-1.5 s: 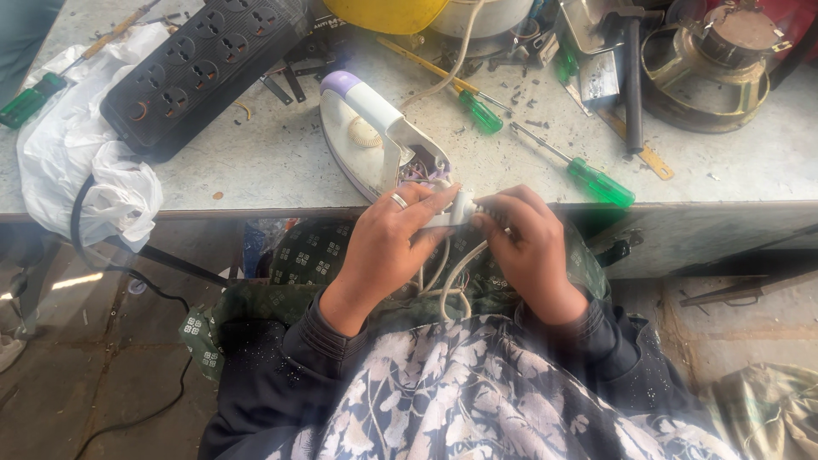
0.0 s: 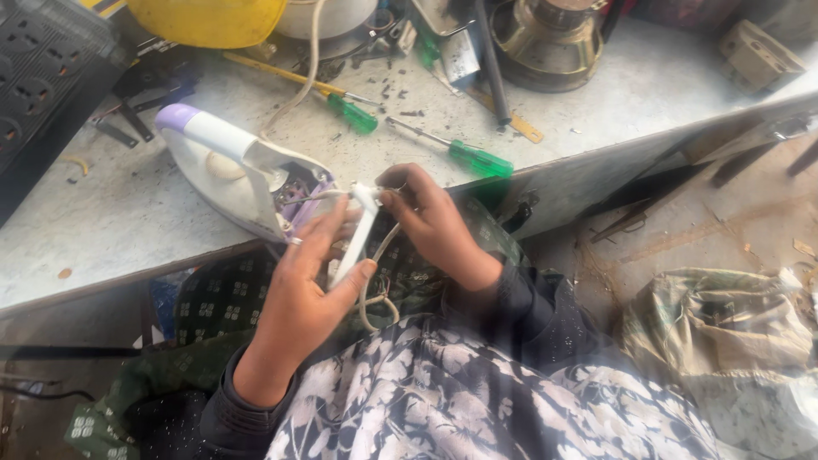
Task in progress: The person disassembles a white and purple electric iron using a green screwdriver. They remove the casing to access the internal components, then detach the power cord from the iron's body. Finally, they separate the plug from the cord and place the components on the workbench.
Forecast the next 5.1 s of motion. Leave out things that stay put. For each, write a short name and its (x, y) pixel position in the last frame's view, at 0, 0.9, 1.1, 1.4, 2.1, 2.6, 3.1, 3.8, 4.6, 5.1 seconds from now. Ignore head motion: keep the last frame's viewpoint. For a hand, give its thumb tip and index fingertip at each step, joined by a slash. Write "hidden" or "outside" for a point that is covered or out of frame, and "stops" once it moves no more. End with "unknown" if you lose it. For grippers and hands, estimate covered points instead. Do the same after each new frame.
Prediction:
white plastic rear cover of the iron: (354, 236) (382, 228) (364, 234) (344, 237) (347, 241) (347, 243) (348, 225) (388, 204) (414, 197) (388, 220)
white power cord with plug: (381, 249) (344, 197) (370, 324) (357, 284) (361, 276) (349, 295) (356, 266) (370, 268) (371, 264) (365, 297)
left hand: (372, 268)/(351, 201) (414, 302)/(410, 261) (374, 264)/(349, 215) (358, 251)/(328, 205) (354, 256)/(344, 213) (352, 262)/(345, 218) (330, 257)/(317, 212) (349, 230)/(350, 190) (347, 212)/(345, 183) (332, 217)/(336, 187)
right hand: (383, 199)/(383, 183) (403, 192)/(393, 178) (399, 200)/(391, 187) (380, 227)/(371, 210) (381, 230)/(380, 214) (379, 238)/(363, 212) (393, 199)/(376, 179) (384, 235)/(384, 167) (437, 209)/(418, 153) (391, 272)/(401, 173)

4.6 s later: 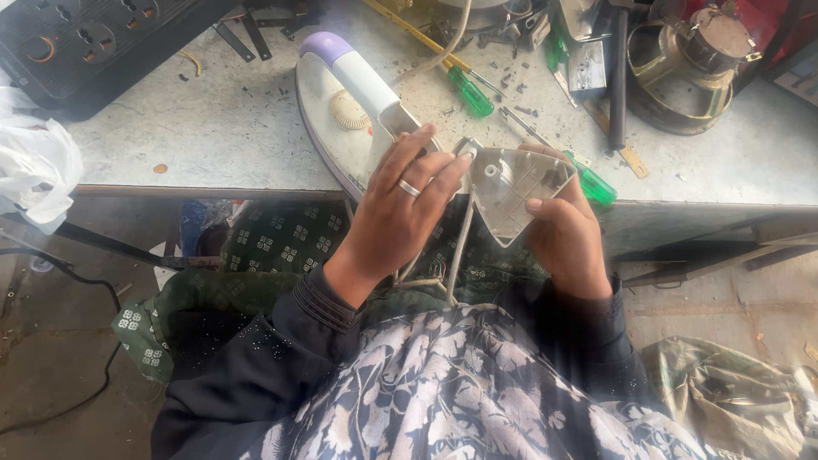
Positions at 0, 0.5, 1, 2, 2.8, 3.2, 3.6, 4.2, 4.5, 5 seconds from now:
white plastic rear cover of the iron: (514, 189) (489, 205) (445, 228) (432, 221) (419, 211) (424, 202) (428, 209) (446, 217) stops
white power cord with plug: (463, 243) (446, 272) (440, 296) (468, 255) (486, 248) (452, 253) (442, 259) (478, 249) (476, 246) (467, 248)
left hand: (452, 184)/(465, 155) (434, 185)/(454, 157) (430, 184)/(446, 173) (455, 226)/(460, 200) (440, 222)/(446, 198) (441, 218)/(453, 173) (441, 224)/(460, 187) (446, 198)/(451, 189) stops
right hand: (537, 208)/(531, 147) (482, 256)/(513, 161) (488, 243)/(501, 174) (486, 233)/(489, 213) (519, 246)/(513, 211) (466, 239)/(476, 202) (455, 235)/(456, 210) (491, 223)/(502, 206) (494, 211)/(493, 204) (494, 210)/(478, 214)

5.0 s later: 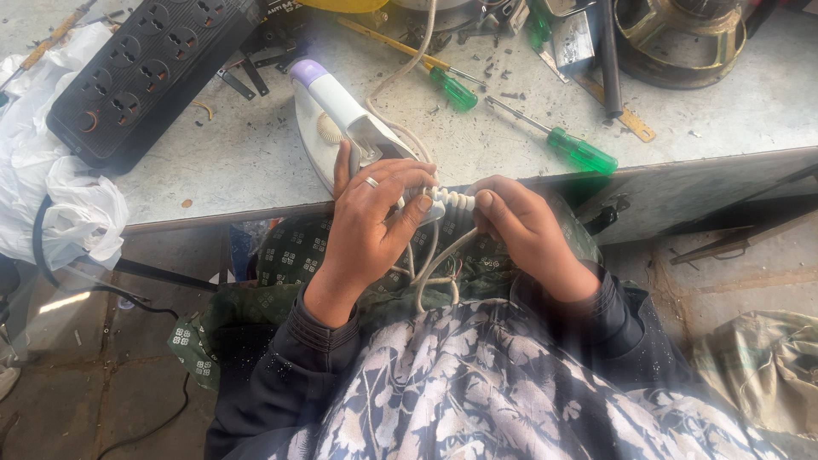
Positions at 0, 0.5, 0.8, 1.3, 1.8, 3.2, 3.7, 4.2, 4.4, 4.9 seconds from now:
white and purple electric iron: (343, 124) (344, 123) (342, 124) (340, 126) (342, 124) (343, 130) (343, 130) (329, 127) (327, 143) (327, 143)
white plastic rear cover of the iron: (428, 210) (426, 202) (423, 202) (416, 197) (417, 193) (436, 199) (444, 197) (566, 216) (561, 204) (544, 248)
white power cord with plug: (458, 240) (466, 234) (467, 236) (452, 244) (477, 248) (462, 246) (443, 254) (450, 183) (480, 154) (507, 250)
left hand: (428, 193)/(432, 187) (423, 191)/(423, 183) (429, 200)/(425, 182) (432, 221)/(424, 161) (435, 216)/(420, 165) (414, 201)/(424, 185) (418, 194)/(419, 177) (372, 160)/(372, 152) (444, 208)/(444, 182) (478, 230)/(484, 217)
right hand: (481, 200)/(469, 206) (499, 191)/(496, 197) (506, 184)/(497, 203) (477, 228)/(474, 184) (493, 206)/(505, 201) (475, 244)/(480, 203) (462, 225)/(479, 197) (618, 248)/(623, 213) (585, 245)/(599, 213) (587, 298)/(593, 257)

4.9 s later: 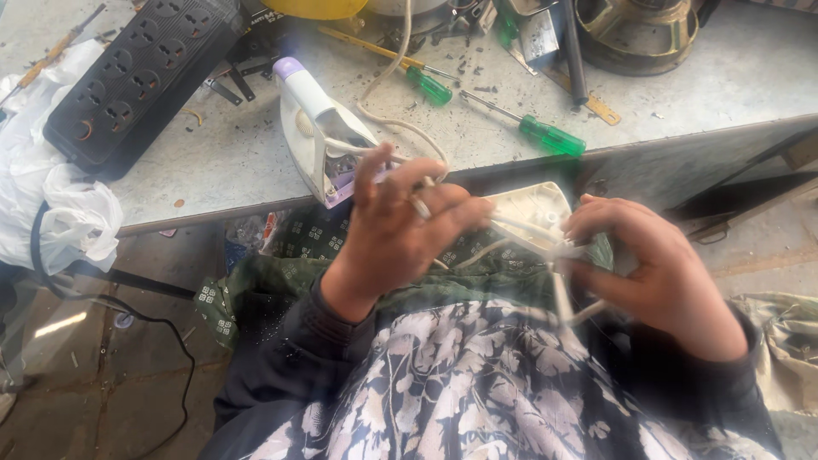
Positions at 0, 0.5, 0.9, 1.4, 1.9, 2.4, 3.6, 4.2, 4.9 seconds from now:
white and purple electric iron: (322, 132) (322, 132) (322, 132) (293, 81) stops
white plastic rear cover of the iron: (530, 217) (571, 209) (564, 170) (490, 221) (434, 250) (405, 266) stops
white power cord with plug: (498, 230) (490, 188) (496, 109) (442, 161) (417, 199) (466, 161) (504, 244) (376, 204) (415, 202)
green-handled screwdriver with bare steel shaft: (534, 129) (534, 129) (534, 129) (534, 129) (534, 129) (534, 129) (534, 129) (533, 123) (550, 112)
left hand: (471, 211)/(476, 199) (422, 175)/(416, 163) (414, 164)/(354, 80) (342, 134)/(319, 88) (456, 11)/(436, 1) (447, 93)/(458, 76) (485, 243)/(495, 231) (352, 156)/(365, 130) (412, 194)/(426, 158)
right hand: (575, 273)/(579, 233) (624, 262)/(621, 227) (613, 171)/(609, 151) (541, 225)/(532, 203) (479, 265)/(466, 231) (569, 188)/(571, 116) (524, 226)/(529, 182) (542, 132)/(532, 118) (451, 260)/(434, 214)

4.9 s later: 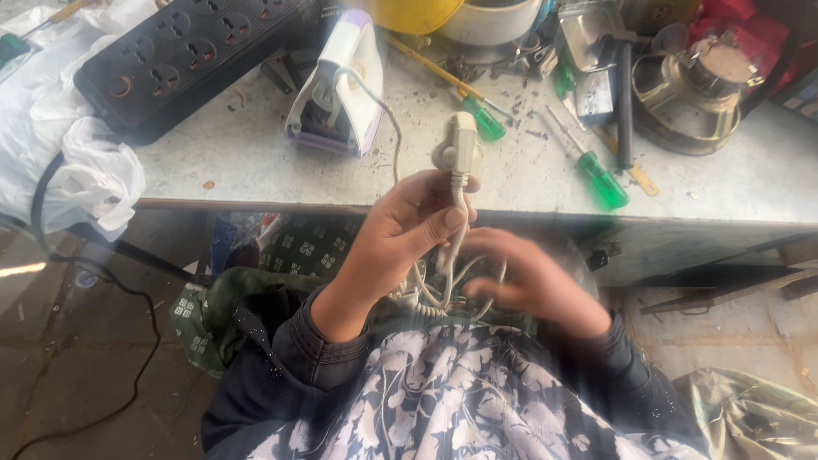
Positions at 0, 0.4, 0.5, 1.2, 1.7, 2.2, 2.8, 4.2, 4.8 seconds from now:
white plastic rear cover of the iron: (406, 293) (423, 286) (427, 284) (462, 269) (479, 269) (465, 264) (435, 238) (481, 287) (479, 284)
white power cord with plug: (456, 230) (520, 248) (564, 243) (524, 284) (539, 292) (550, 276) (533, 259) (534, 288) (527, 283)
left hand: (458, 222)/(472, 189) (480, 263)/(485, 233) (465, 279)/(469, 240) (470, 295)/(468, 283) (484, 286)/(488, 246) (485, 246)/(483, 239) (439, 207)/(448, 210) (522, 293)/(528, 273) (536, 293)/(534, 269)
right hand: (473, 291)/(462, 243) (586, 263)/(563, 278) (664, 262)/(645, 265) (561, 307)/(566, 272) (537, 282)/(543, 259) (545, 269)/(561, 227) (537, 284)/(533, 236) (538, 274)/(545, 261) (539, 286)/(543, 258)

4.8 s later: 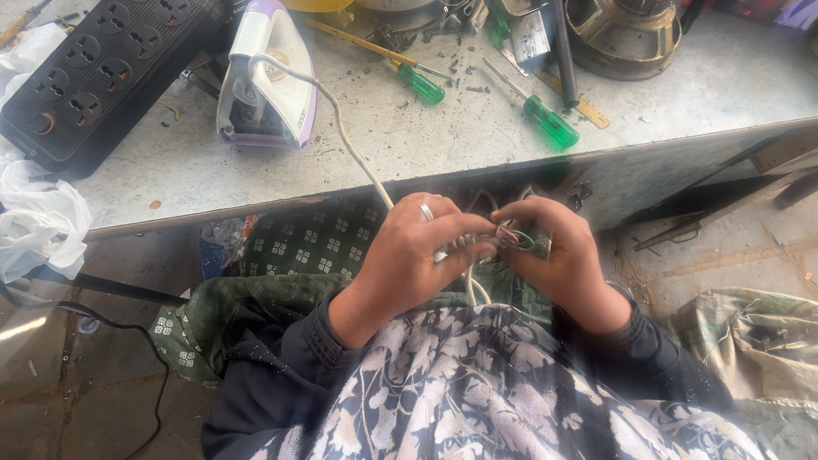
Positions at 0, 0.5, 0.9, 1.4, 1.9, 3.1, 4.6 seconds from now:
white plastic rear cover of the iron: (441, 254) (441, 242) (441, 241) (442, 239) (439, 276) (419, 262) (444, 210)
white power cord with plug: (486, 245) (485, 251) (479, 254) (479, 251) (476, 252) (522, 211) (478, 254)
left hand: (491, 254)/(487, 230) (482, 244)/(483, 228) (502, 261)/(475, 227) (470, 225)/(484, 223) (468, 227)/(471, 236) (456, 237)/(461, 219) (459, 243)/(463, 234)
right hand: (502, 246)/(500, 218) (507, 244)/(497, 227) (492, 238)/(494, 234) (494, 239)/(500, 221) (490, 250)/(495, 221) (574, 191)/(578, 172) (483, 257)/(477, 223)

